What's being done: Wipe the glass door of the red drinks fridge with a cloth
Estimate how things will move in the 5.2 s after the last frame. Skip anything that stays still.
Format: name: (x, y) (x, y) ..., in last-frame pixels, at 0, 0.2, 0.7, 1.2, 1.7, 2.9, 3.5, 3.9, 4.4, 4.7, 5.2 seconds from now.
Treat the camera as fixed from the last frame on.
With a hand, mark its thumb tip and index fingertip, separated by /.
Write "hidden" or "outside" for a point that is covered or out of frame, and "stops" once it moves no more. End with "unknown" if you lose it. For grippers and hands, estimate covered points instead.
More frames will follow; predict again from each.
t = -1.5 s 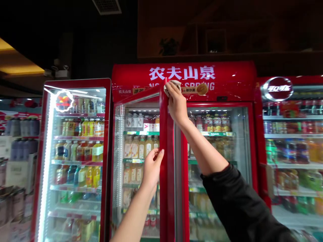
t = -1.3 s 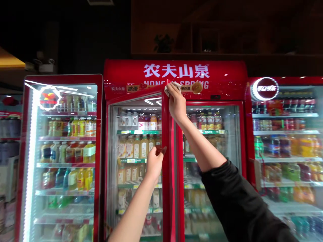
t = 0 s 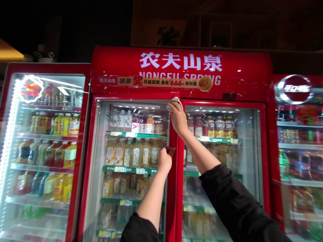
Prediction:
white cloth: (174, 104) (174, 100) (172, 106) (166, 106) (162, 105) (155, 105) (145, 101) (140, 100) (134, 101) (125, 99) (118, 100)
left hand: (174, 148)/(173, 151) (174, 146)/(175, 150) (177, 145)/(174, 143) (157, 147)/(161, 144) (130, 134)/(132, 123) (130, 131)/(126, 122) (129, 132)/(126, 123) (117, 128)/(116, 119) (103, 125)/(97, 116) stops
right hand: (173, 111)/(165, 104) (174, 109)/(168, 98) (172, 111)/(168, 103) (168, 112)/(163, 103) (164, 112)/(158, 101) (156, 111)/(149, 101) (146, 107)/(139, 98) (135, 105)/(135, 97) (133, 105)/(129, 97) (125, 105)/(120, 96) (120, 105)/(111, 98)

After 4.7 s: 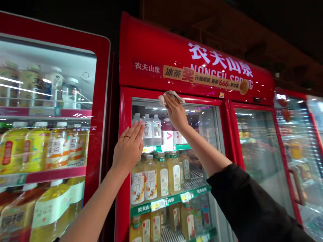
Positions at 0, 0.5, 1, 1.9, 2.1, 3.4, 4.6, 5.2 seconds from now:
white cloth: (171, 98) (160, 98) (162, 96) (151, 94) (144, 96) (130, 92) (131, 98) (132, 96)
left hand: (139, 138)/(144, 123) (139, 139)/(143, 122) (139, 139)/(144, 122) (129, 137)/(126, 119) (126, 137)/(123, 118) (126, 137)/(119, 119) (122, 153)/(115, 137) (123, 154)/(116, 140)
right hand: (170, 105)/(161, 94) (162, 106)/(149, 95) (161, 105)/(150, 94) (152, 103)/(141, 91) (146, 104)/(134, 95) (135, 99)/(121, 91) (135, 109)/(118, 99) (135, 105)/(121, 96)

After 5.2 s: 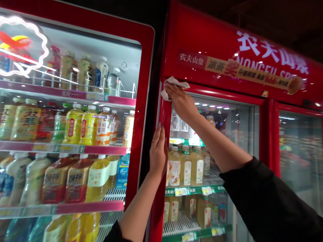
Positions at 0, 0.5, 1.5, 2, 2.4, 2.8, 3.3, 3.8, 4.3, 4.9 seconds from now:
white cloth: (173, 87) (170, 93) (178, 94) (182, 99) (185, 103) (189, 99) (181, 100) (182, 93) (183, 90) (184, 98)
left hand: (160, 141)/(163, 127) (161, 140)/(164, 126) (163, 140)/(165, 127) (166, 143)/(176, 132) (169, 144)/(181, 133) (178, 121)/(192, 101) (175, 100)/(184, 94) (176, 97)/(182, 90) (183, 98)/(184, 92) (184, 98)/(186, 91)
right hand: (175, 97)/(162, 87) (172, 104)/(158, 94) (181, 107)/(168, 92) (179, 108)/(171, 99) (179, 112)/(173, 101) (186, 110)/(174, 101) (184, 99)/(182, 96) (198, 109)/(191, 98) (202, 118)/(204, 101) (202, 118)/(202, 102)

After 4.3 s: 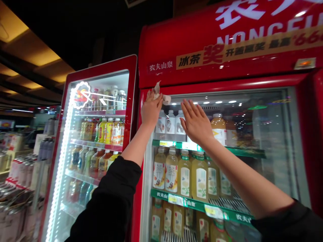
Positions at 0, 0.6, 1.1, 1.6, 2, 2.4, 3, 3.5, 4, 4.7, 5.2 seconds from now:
white cloth: (159, 95) (162, 102) (165, 104) (165, 101) (176, 96) (183, 98) (179, 96) (183, 97) (182, 97) (188, 104) (187, 103)
left hand: (160, 102)/(163, 96) (160, 102)/(163, 95) (164, 105)/(167, 96) (164, 103)/(170, 94) (173, 97)/(180, 89) (179, 100)/(183, 90) (176, 102)/(184, 87) (181, 105)/(190, 91) (181, 104)/(188, 90) (183, 111)/(192, 97) (186, 111)/(193, 96)
right hand: (180, 119)/(179, 101) (180, 118)/(179, 102) (180, 118)/(178, 103) (188, 124)/(181, 111) (196, 122)/(185, 110) (201, 119)/(193, 106) (201, 133)/(196, 115) (201, 132)/(200, 111) (201, 131)/(200, 110) (209, 130)/(205, 111) (220, 131)/(208, 116)

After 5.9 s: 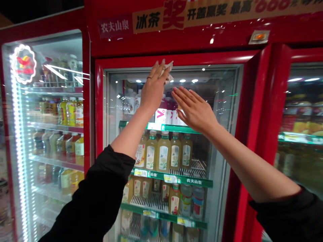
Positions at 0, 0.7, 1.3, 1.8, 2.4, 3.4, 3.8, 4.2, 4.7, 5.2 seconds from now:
white cloth: (166, 72) (166, 69) (153, 71) (167, 72) (171, 72) (193, 74) (205, 79) (203, 81) (210, 79) (224, 80)
left hand: (159, 84)/(171, 68) (161, 81)/(172, 62) (149, 82)/(156, 63) (159, 82)/(173, 64) (165, 83)/(177, 66) (182, 84)/(203, 69) (189, 86)/(211, 73) (192, 90)/(215, 71) (200, 88)/(223, 70) (214, 87)/(239, 69)
right hand: (177, 110)/(169, 91) (185, 106)/(177, 84) (186, 106)/(178, 86) (186, 106)/(179, 85) (187, 109)/(184, 88) (192, 118)/(193, 98) (196, 122)/(188, 106) (209, 117)/(228, 94) (230, 115)/(237, 89) (240, 115)/(266, 88)

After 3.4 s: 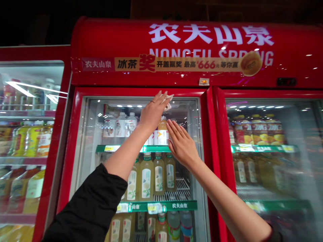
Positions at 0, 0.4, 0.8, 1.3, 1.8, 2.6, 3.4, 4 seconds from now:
white cloth: (167, 102) (176, 106) (175, 107) (179, 106) (189, 107) (198, 110) (197, 118) (197, 113)
left hand: (158, 109)/(173, 99) (164, 112)/(180, 102) (167, 115)/(182, 101) (173, 113)/(187, 100) (183, 113)/(197, 100) (196, 117)/(204, 108) (189, 125)/(202, 115) (192, 119)/(203, 110)
right hand: (169, 139)/(167, 122) (173, 142)/(165, 128) (183, 136)/(192, 120) (198, 134)/(197, 115) (205, 134)/(214, 116) (209, 135)/(207, 115) stops

